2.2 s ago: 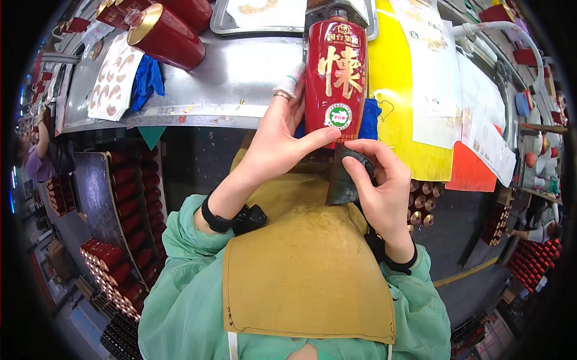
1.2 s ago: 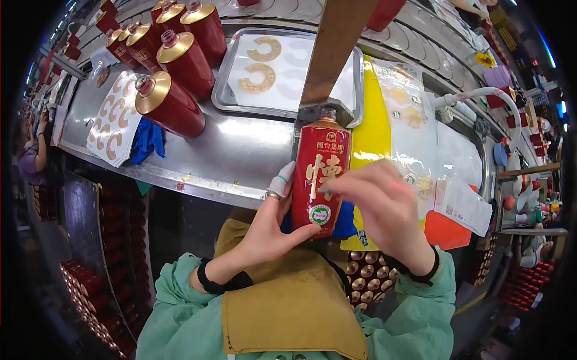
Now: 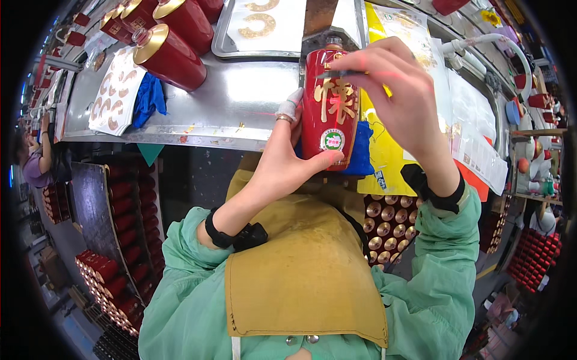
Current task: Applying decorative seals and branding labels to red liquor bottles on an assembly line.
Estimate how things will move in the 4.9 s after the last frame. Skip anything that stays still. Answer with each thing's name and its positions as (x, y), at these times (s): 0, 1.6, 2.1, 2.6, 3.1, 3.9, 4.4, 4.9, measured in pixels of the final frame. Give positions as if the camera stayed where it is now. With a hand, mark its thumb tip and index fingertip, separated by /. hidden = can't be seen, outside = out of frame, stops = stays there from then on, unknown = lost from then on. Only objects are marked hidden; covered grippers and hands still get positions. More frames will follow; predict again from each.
dark scraper card: (341, 75) (361, 98) (340, 40) (328, 38) (326, 62) (322, 102) (333, 130) (338, 164)
left hand: (342, 155)/(305, 93) (327, 130)/(305, 78) (307, 156)/(289, 78) (326, 167)/(278, 97) (316, 169)/(280, 98) (312, 168)/(292, 104) (314, 166)/(301, 110) (325, 170)/(298, 99)
right hand: (354, 79)/(343, 66) (374, 89)/(377, 75) (361, 55)/(346, 35) (339, 79)/(337, 64) (330, 136)/(316, 129) (340, 99)/(333, 81) (349, 167)/(337, 154) (357, 167)/(357, 154)

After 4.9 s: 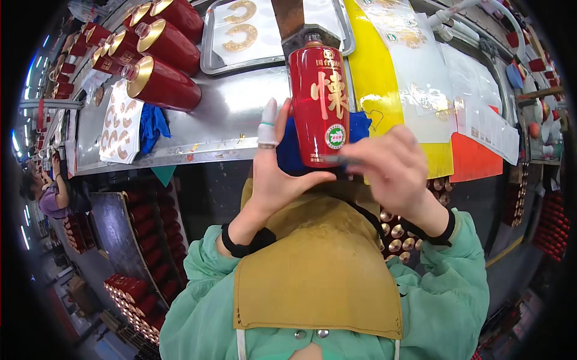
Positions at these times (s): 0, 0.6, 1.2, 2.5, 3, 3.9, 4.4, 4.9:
dark scraper card: (335, 160) (345, 174) (314, 192) hidden (344, 44) (419, 64) hidden hidden
left hand: (327, 167)/(288, 103) (322, 162)/(296, 106) (328, 158)/(294, 113) (317, 157)/(287, 107) (319, 160)/(276, 111) (318, 159)/(313, 108) stops
right hand: (356, 160)/(352, 147) (345, 168)/(348, 154) (344, 176)/(336, 167) (338, 158)/(331, 153) (348, 70)/(345, 58) (416, 75)/(424, 61) (470, 130)/(470, 130) (467, 128)/(466, 128)

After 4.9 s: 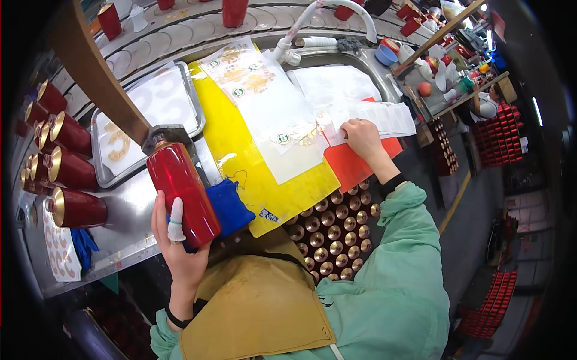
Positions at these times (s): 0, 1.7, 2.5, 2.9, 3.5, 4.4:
dark scraper card: hidden hidden hidden hidden (266, 126) (255, 142)
square gold character label: hidden hidden hidden hidden (229, 135) (228, 165)
left hand: (206, 231)/(177, 198) (202, 226)/(176, 194) (206, 230)/(176, 198) (215, 232)/(163, 195) (220, 229)/(171, 192) (233, 237)/(167, 181)
right hand: (347, 133)/(346, 133) (367, 166)/(364, 163) (347, 105)/(348, 101) (306, 92)/(309, 90) (243, 126)/(241, 119) (233, 145)/(230, 145)

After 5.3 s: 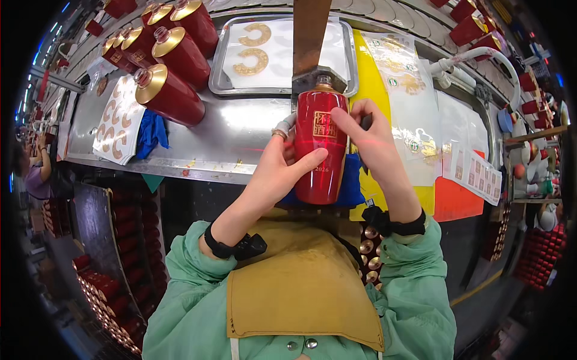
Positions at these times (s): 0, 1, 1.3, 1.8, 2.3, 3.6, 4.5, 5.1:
dark scraper card: (365, 121) (363, 131) (362, 131) (362, 132) (362, 131) (335, 202) (340, 198) (361, 135)
left hand: (324, 151)/(302, 116) (327, 160)/(300, 118) (329, 163)/(300, 118) unknown
right hand: (333, 112)/(346, 117) (329, 121)/(344, 125) (329, 121)/(345, 124) (329, 123)/(343, 123) (327, 122)/(343, 122) (336, 192)/(336, 176) (340, 186)/(338, 172) (329, 128)/(345, 127)

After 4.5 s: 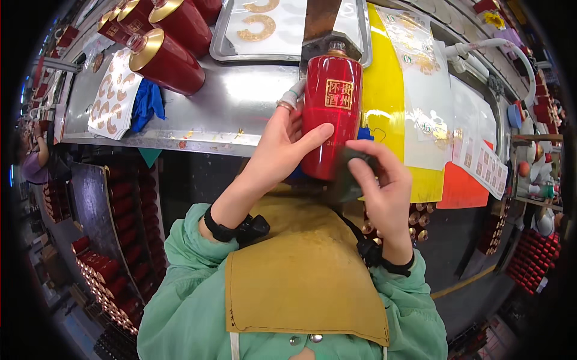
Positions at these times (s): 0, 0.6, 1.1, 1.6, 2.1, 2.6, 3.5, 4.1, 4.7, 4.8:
red liquor bottle with gold lettering: (331, 114) (331, 118) (331, 118) (332, 118) (331, 120) (330, 118) (333, 111) (332, 118) (345, 162) (358, 165)
dark scraper card: (350, 175) (375, 108) (375, 108) (375, 107) (334, 56) hidden hidden (338, 69) (420, 105) (442, 129)
left hand: (335, 132)/(310, 87) (335, 137)/(312, 93) (336, 138)/(311, 92) (337, 139)/(309, 90) (337, 141)/(310, 94) (262, 101)/(303, 92) (232, 103)/(293, 90) (234, 95)/(296, 91) (340, 195)/(341, 132) (345, 205)/(351, 125)
right hand: (351, 162)/(350, 147) (341, 99)/(357, 99) (343, 100)/(359, 99) (345, 100)/(360, 99) (356, 69)/(333, 40) (363, 86)/(348, 67) (340, 140)/(330, 132) (354, 76)/(346, 60) (381, 100)/(391, 92) (405, 117)/(418, 109)

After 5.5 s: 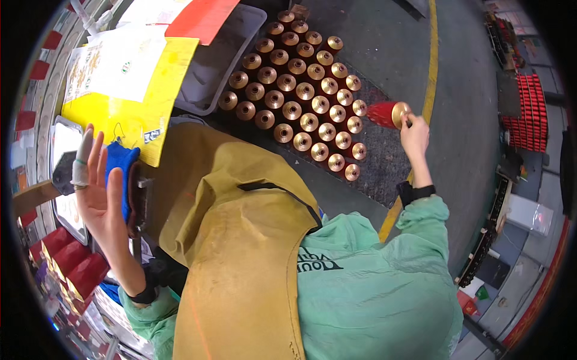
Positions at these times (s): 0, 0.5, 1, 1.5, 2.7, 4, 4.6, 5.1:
red liquor bottle with gold lettering: (389, 114) (369, 134) hidden hidden hidden hidden hidden hidden
dark scraper card: hidden hidden hidden hidden hidden (80, 113) (78, 152) (71, 188)
red liquor bottle with gold top: (88, 274) (88, 274) (88, 274) (91, 273) (113, 250) (86, 247) (84, 236) (80, 242)
gold C-shaped decal: (61, 199) (61, 199) (61, 199) (61, 199) hidden (44, 161) (54, 209) (49, 238)
left hand: (109, 170)/(87, 138) (100, 245)/(85, 232) (87, 279)/(85, 307) (86, 255)/(83, 266) (120, 231)/(109, 258) (84, 243)/(76, 231) (74, 254)/(71, 222) (90, 215)/(76, 241)
right hand: (403, 118)/(406, 115) (367, 134)/(373, 137) (387, 87)/(390, 81) (91, 60)/(82, 69) (75, 178)/(70, 192) (56, 124)/(64, 129) (63, 166)/(56, 152) (62, 206)/(50, 181)

